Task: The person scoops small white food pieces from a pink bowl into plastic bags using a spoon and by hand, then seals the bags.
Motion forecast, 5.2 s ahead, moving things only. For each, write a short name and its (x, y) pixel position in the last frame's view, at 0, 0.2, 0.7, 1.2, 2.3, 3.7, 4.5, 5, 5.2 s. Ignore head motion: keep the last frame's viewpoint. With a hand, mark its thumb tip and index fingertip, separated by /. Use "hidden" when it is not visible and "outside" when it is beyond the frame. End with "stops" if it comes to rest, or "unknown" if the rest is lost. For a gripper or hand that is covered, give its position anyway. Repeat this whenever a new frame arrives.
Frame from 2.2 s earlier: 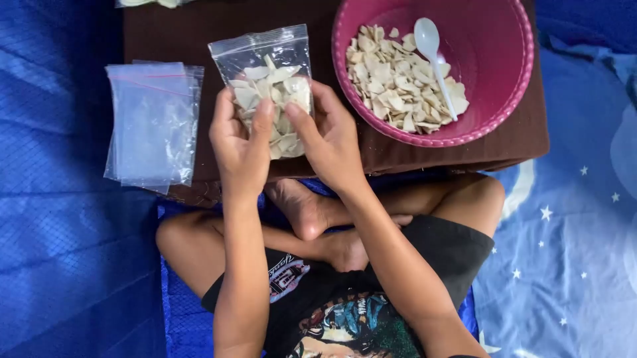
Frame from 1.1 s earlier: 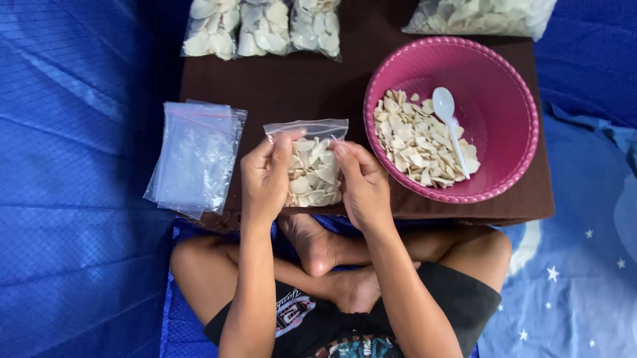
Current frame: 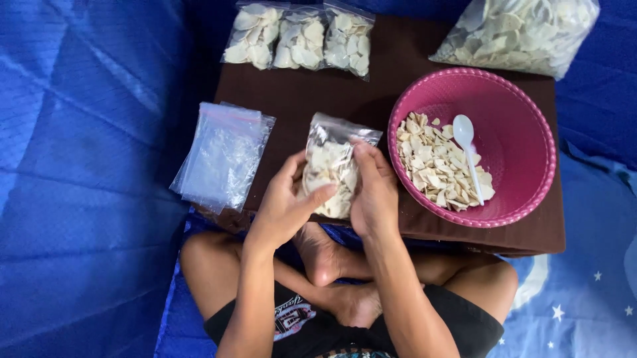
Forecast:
clear zip bag of white pieces: (333, 166) (312, 155) (305, 155) (304, 161) (306, 163) (300, 164) (331, 154) (345, 162) (356, 162)
left hand: (335, 190)/(316, 151) (294, 165)/(259, 140) (297, 162)/(278, 139) (299, 168)/(288, 136) (296, 170)/(264, 123) (286, 166)/(253, 133) (340, 193)/(325, 107) (354, 189)/(351, 110) (358, 186)/(359, 109)
right hand: (362, 149)/(356, 141) (358, 144)/(353, 139) (337, 153)/(327, 156) (342, 154)/(336, 161) (334, 160)/(344, 137) (337, 152)/(336, 135) (351, 152)/(348, 151) (408, 183)/(405, 168) (487, 161)/(487, 154)

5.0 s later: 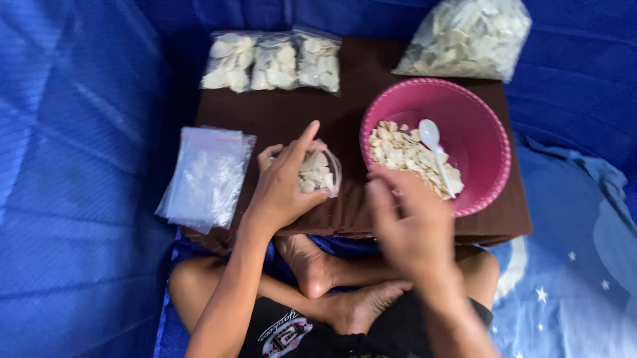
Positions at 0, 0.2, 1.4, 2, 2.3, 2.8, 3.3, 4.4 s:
white plastic spoon: (436, 153) (433, 154) (419, 138) (368, 131) (454, 137) (436, 153) (422, 152) (406, 153)
right hand: (374, 185)/(369, 171) (446, 157)/(446, 149) (446, 146)/(434, 141) (406, 142)/(390, 128) (488, 134)/(490, 143) (466, 154)/(459, 156) (454, 156)/(447, 157) (421, 161)/(413, 143)

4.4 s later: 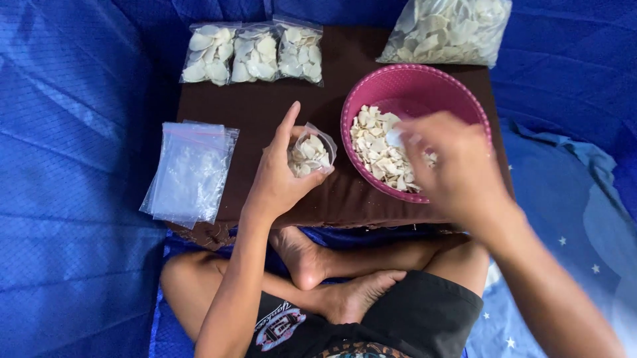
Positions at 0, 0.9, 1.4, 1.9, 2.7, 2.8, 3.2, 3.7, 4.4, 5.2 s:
clear zip bag of white pieces: (312, 154) (272, 168) (272, 162) (270, 161) (275, 166) (277, 167) (278, 165) (280, 164) (284, 163) (277, 142)
white plastic spoon: (397, 137) (430, 138) stops
left hand: (326, 175)/(297, 105) (245, 136)/(251, 128) (271, 148)/(264, 133) (239, 133)/(250, 130) (242, 135)/(249, 134) (243, 135)/(250, 135) (248, 139)/(248, 137) (250, 139)/(249, 138) (254, 133)/(257, 131) (270, 158)/(250, 124)
right hand: (408, 143)/(400, 124) (290, 125)/(279, 110) (284, 123)/(274, 128) (287, 118)/(279, 126) (292, 122)/(291, 128) (292, 121)/(292, 128) (288, 124)/(288, 127) (297, 129)/(293, 129) (302, 123)/(293, 123) (303, 114)/(296, 120)

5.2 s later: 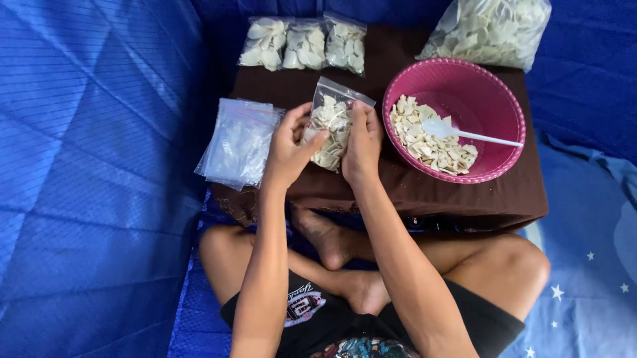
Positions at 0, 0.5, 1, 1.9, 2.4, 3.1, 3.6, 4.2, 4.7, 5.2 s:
clear zip bag of white pieces: (333, 124) (333, 132) (330, 134) (333, 140) (328, 139) (334, 134) (338, 124) stops
left hand: (327, 134)/(312, 106) (331, 136)/(321, 122) (327, 129)/(323, 125) (337, 137)/(329, 122) (333, 130)/(323, 122) (312, 120)/(315, 115) (328, 113)/(329, 109) (320, 110)/(321, 109) stops
right hand: (360, 102)/(352, 107) (357, 116)/(352, 111) (377, 107)/(344, 102) (353, 114)/(346, 112) (347, 114)/(339, 114) (355, 114)/(350, 107) (356, 115)/(352, 111) (356, 105)/(354, 106) (345, 109)/(346, 109) (359, 110)/(362, 109)

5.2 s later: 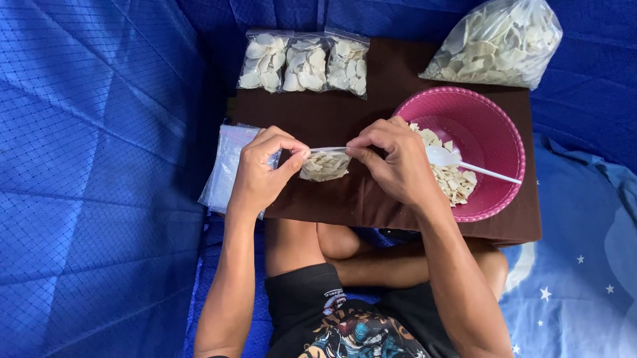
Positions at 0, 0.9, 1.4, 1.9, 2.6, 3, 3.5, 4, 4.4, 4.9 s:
clear zip bag of white pieces: (324, 164) (334, 159) (337, 142) (331, 136) (362, 152) (374, 156) (387, 88) (389, 67) (388, 59) (398, 58)
pink plastic bowl: (458, 154) (458, 154) (458, 154) (458, 154) (506, 169) (512, 165) stops
left hand: (307, 153)/(308, 154) (313, 150)/(312, 144) (315, 103)/(319, 113) (305, 91)/(306, 100) (347, 109)/(344, 118) (362, 113)/(359, 122) (361, 70)/(359, 61) (350, 74)/(341, 50) (356, 92)/(348, 52) (336, 91)/(334, 52)
right hand: (348, 151)/(350, 150) (359, 150)/(358, 151) (378, 171)/(389, 155) (373, 173)/(391, 138) (463, 212)/(474, 210) (446, 216)/(451, 211) (407, 115)/(410, 105) (393, 89)/(410, 73) (378, 87)/(390, 78) (349, 89)/(348, 64)

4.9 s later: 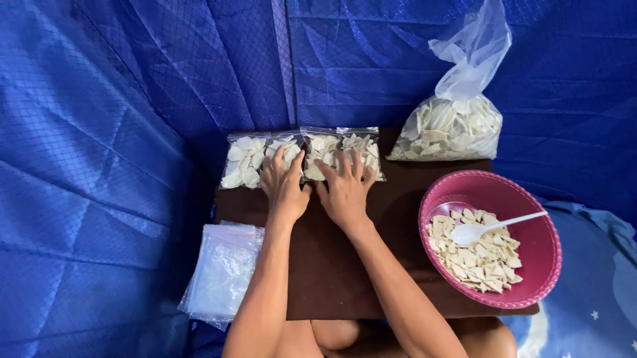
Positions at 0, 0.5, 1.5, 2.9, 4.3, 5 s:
clear zip bag of white pieces: (361, 153) (365, 155) (360, 155) (361, 157) (345, 170) (345, 170)
clear zip bag of white pieces: (283, 154) (286, 155) (284, 157) (285, 163) (267, 172) (267, 172)
empty clear zip bag: (223, 272) (223, 272) (223, 272) (223, 272) (241, 255) (285, 248)
left hand: (309, 187)/(302, 153) (304, 182)/(302, 153) (304, 166)/(293, 146) (325, 185)/(307, 159) (208, 263)/(212, 259) (248, 258)/(254, 249)
right hand: (321, 184)/(317, 162) (325, 178)/(326, 160) (346, 174)/(350, 160) (332, 182)/(336, 165) (258, 234)/(256, 232) (295, 251)/(291, 241)

